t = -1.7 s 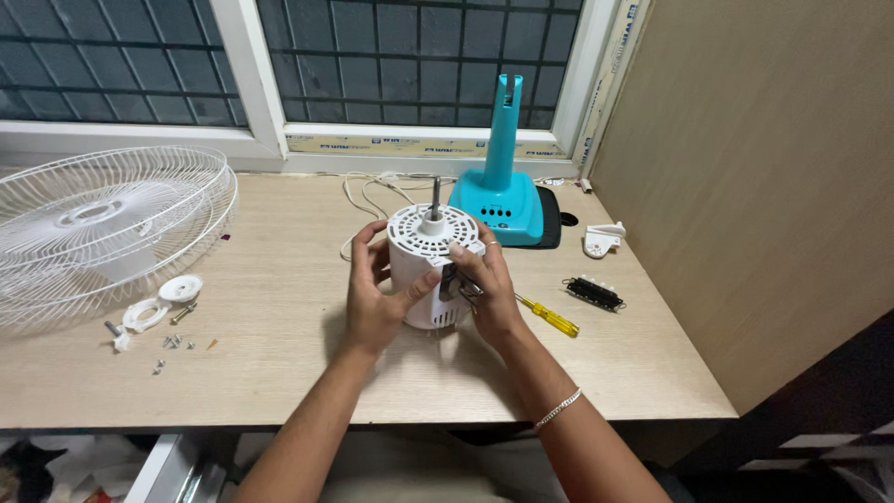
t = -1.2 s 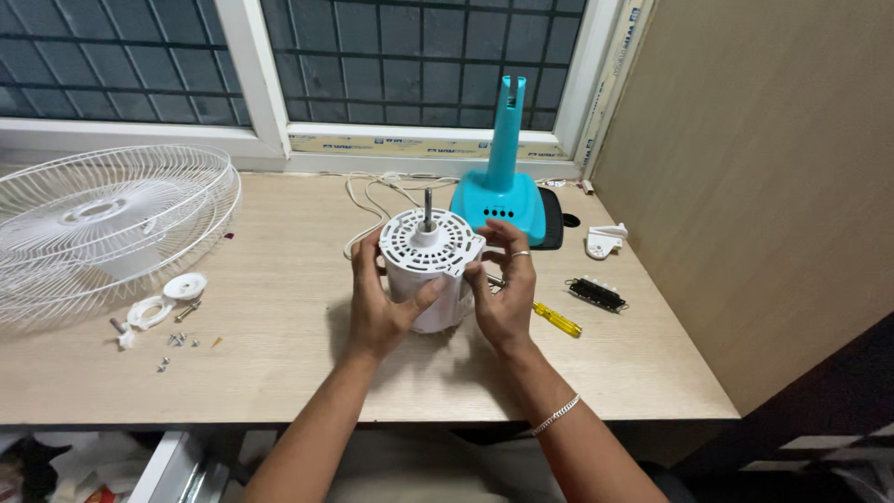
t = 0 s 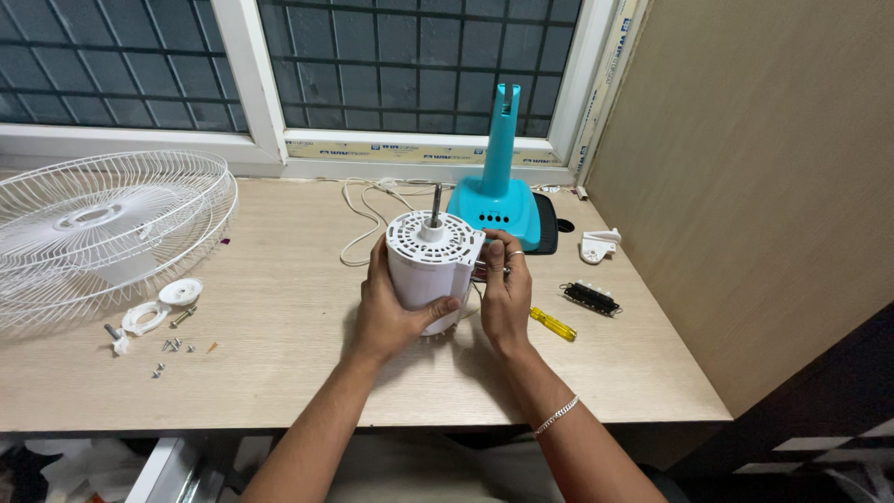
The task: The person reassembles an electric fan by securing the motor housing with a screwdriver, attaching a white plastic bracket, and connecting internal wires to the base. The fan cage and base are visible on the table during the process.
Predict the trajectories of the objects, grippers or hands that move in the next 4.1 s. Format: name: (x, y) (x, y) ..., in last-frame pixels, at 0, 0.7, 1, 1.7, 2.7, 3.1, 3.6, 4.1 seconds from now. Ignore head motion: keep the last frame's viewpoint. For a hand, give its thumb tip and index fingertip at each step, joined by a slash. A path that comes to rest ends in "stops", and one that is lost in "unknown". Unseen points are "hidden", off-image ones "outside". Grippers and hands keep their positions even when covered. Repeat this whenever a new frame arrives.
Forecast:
white fan motor housing: (432, 272) (430, 273) (429, 272) (428, 272) (416, 274) (411, 266) (389, 264) (398, 258)
left hand: (459, 307)/(398, 231) (458, 301)/(396, 229) (457, 301)/(394, 229) (456, 303)/(390, 230) (442, 310)/(369, 241) (440, 305)/(368, 238) (423, 285)/(347, 234) (406, 276)/(367, 223)
right hand: (498, 244)/(479, 237) (493, 243)/(477, 240) (494, 242)/(475, 241) (492, 244)/(473, 243) (481, 248)/(462, 252) (470, 252)/(456, 255) (464, 254)/(449, 243) (454, 264)/(450, 272)

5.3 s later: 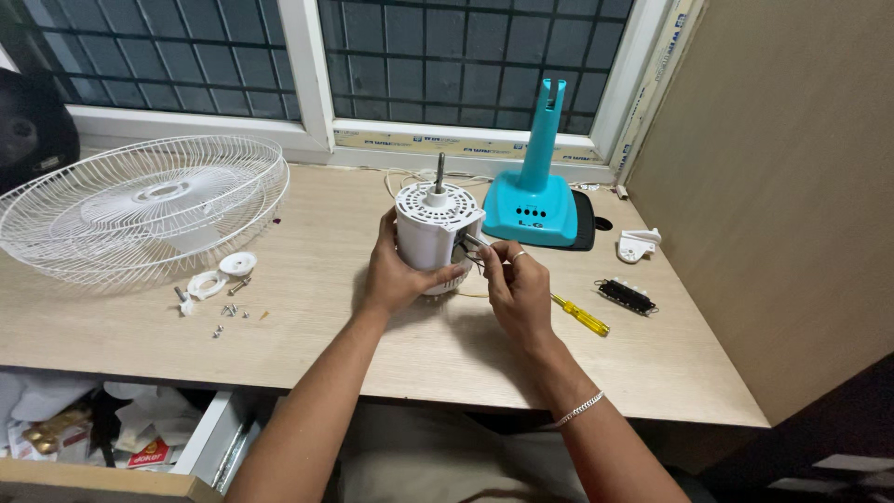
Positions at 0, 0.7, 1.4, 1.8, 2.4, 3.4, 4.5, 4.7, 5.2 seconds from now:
white fan motor housing: (436, 235) (430, 233) (421, 231) stops
white plastic bracket: (637, 245) (637, 245) (610, 225) (517, 213) (506, 226) (517, 228) (494, 218) (486, 213) (476, 243)
left hand: (461, 272)/(406, 204) (457, 268)/(399, 205) (458, 262)/(382, 206) (455, 263)/(382, 209) (453, 258)/(377, 208) (457, 267)/(383, 207) (460, 266)/(383, 209) stops
right hand: (485, 249)/(483, 259) (557, 222)/(560, 230) (592, 233)/(623, 204) (522, 229)/(516, 190) (514, 241)/(507, 208) (504, 236)/(509, 229) (532, 221)/(510, 210) (525, 225)/(505, 208) (489, 253)/(484, 257)

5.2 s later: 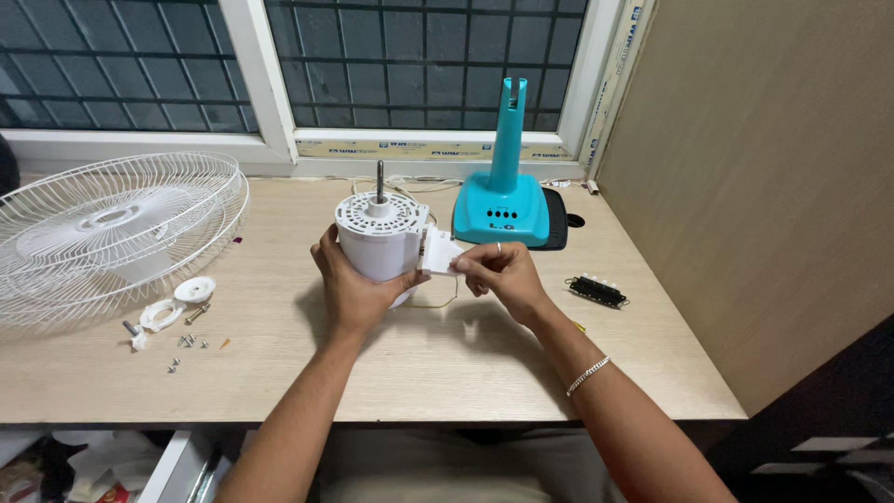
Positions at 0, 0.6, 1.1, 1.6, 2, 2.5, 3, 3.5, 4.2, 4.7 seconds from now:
white fan motor housing: (381, 243) (382, 243) (379, 244) (381, 243) (380, 243) (399, 248) (429, 253) (502, 207) (511, 211) (494, 203)
white plastic bracket: (441, 253) (445, 244) (444, 249) (446, 251) (446, 252) (457, 268) (476, 270) (520, 247) (513, 246) (495, 236)
left hand: (426, 275)/(338, 224) (424, 276)/(339, 222) (417, 269)/(337, 221) (424, 279)/(338, 222) (424, 274)/(349, 224) (427, 288)/(384, 232) (434, 278)/(398, 226) (488, 238)/(456, 200) (478, 229)/(475, 206) (464, 222)/(457, 199)
right hand: (459, 261)/(454, 265) (454, 258)/(463, 249) (452, 262)/(464, 254) (442, 288)/(455, 251) (441, 291)/(457, 236) (422, 313)/(437, 225) (429, 305)/(451, 227) (478, 244)/(517, 194) (491, 242)/(544, 187) (474, 235)/(534, 181)

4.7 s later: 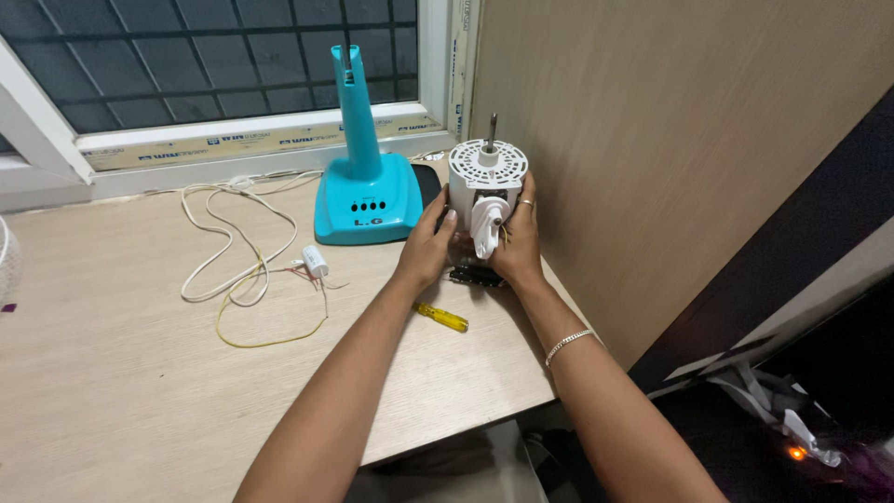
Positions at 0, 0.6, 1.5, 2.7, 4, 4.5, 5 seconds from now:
white fan motor housing: (486, 190) (631, 209) stops
white plastic bracket: (487, 225) (627, 238) stops
turquoise fan base: (366, 187) (366, 187) (486, 194) (487, 187) (500, 182) (499, 173) (465, 138)
white capacitor with wires: (314, 260) (314, 260) (440, 252) (332, 223) stops
white power cord: (230, 240) (230, 240) (370, 221) (313, 205) stops
left hand: (454, 211)/(446, 185) (448, 209)/(437, 183) (461, 284)/(449, 253) (455, 254)/(436, 214) (462, 258)/(450, 247) (438, 230)/(430, 223) (366, 241)/(351, 228)
right hand: (465, 225)/(530, 166) (543, 237)/(569, 173) (488, 224)/(527, 208) (498, 226)/(512, 212) (533, 203)/(559, 199) (524, 192)/(526, 185) (479, 217)/(499, 182)

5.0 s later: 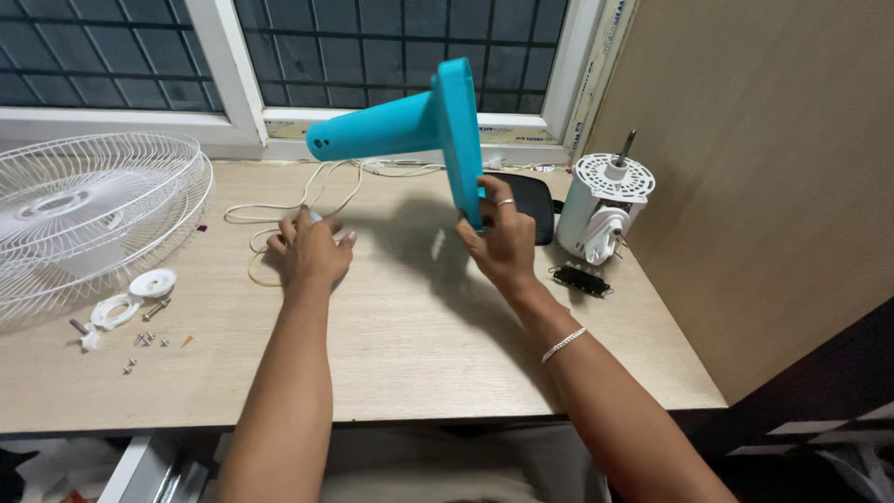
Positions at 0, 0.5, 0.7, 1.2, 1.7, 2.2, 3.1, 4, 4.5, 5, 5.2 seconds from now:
turquoise fan base: (450, 137) (446, 136) (438, 145) (427, 157) (431, 171) (412, 197) (419, 202) stops
white capacitor with wires: (314, 219) (319, 197) (288, 190) (324, 200) (335, 194) (349, 191) (382, 183) (456, 203) (457, 203) (464, 202) (475, 200)
left hand: (353, 239)/(338, 225) (321, 196)/(309, 187) (277, 190)/(271, 183) (302, 183)/(321, 177) (295, 177)/(334, 168) (351, 189)/(347, 184) (387, 195)/(365, 179) (361, 239)/(350, 206) (352, 234)/(340, 201) (337, 219)/(339, 211) (311, 203)/(313, 202)
right hand: (463, 214)/(482, 180) (468, 224)/(464, 203) (471, 227)/(464, 205) (469, 222)/(461, 214) (485, 217)/(469, 216) (464, 253)/(456, 249) (447, 232)/(455, 191) (458, 212)/(468, 180) (459, 211)/(469, 187) (465, 208)/(477, 185) (475, 205)/(488, 186)

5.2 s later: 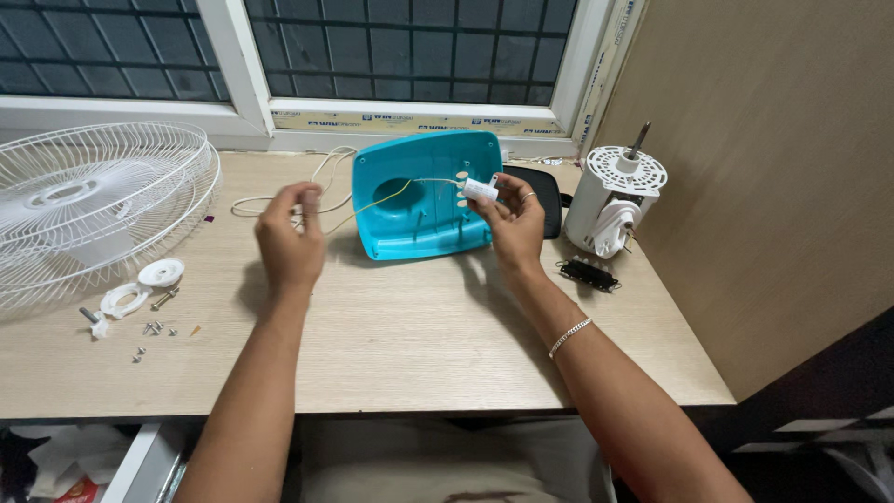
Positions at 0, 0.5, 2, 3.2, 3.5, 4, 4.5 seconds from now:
white capacitor with wires: (481, 190) (477, 192) (438, 216) (415, 279) (417, 272) (415, 273) (413, 263)
left hand: (315, 193)/(317, 191) (300, 239)/(313, 228) (405, 228)/(399, 221) (416, 245)/(411, 233) (411, 248)/(417, 221) (410, 242)/(414, 237) (408, 246)/(411, 243)
right hand: (481, 196)/(494, 176) (478, 196)/(491, 176) (451, 206)/(453, 220) (425, 235)/(420, 239) (427, 232)/(421, 237) (422, 245)/(416, 239) (426, 235)/(419, 229)

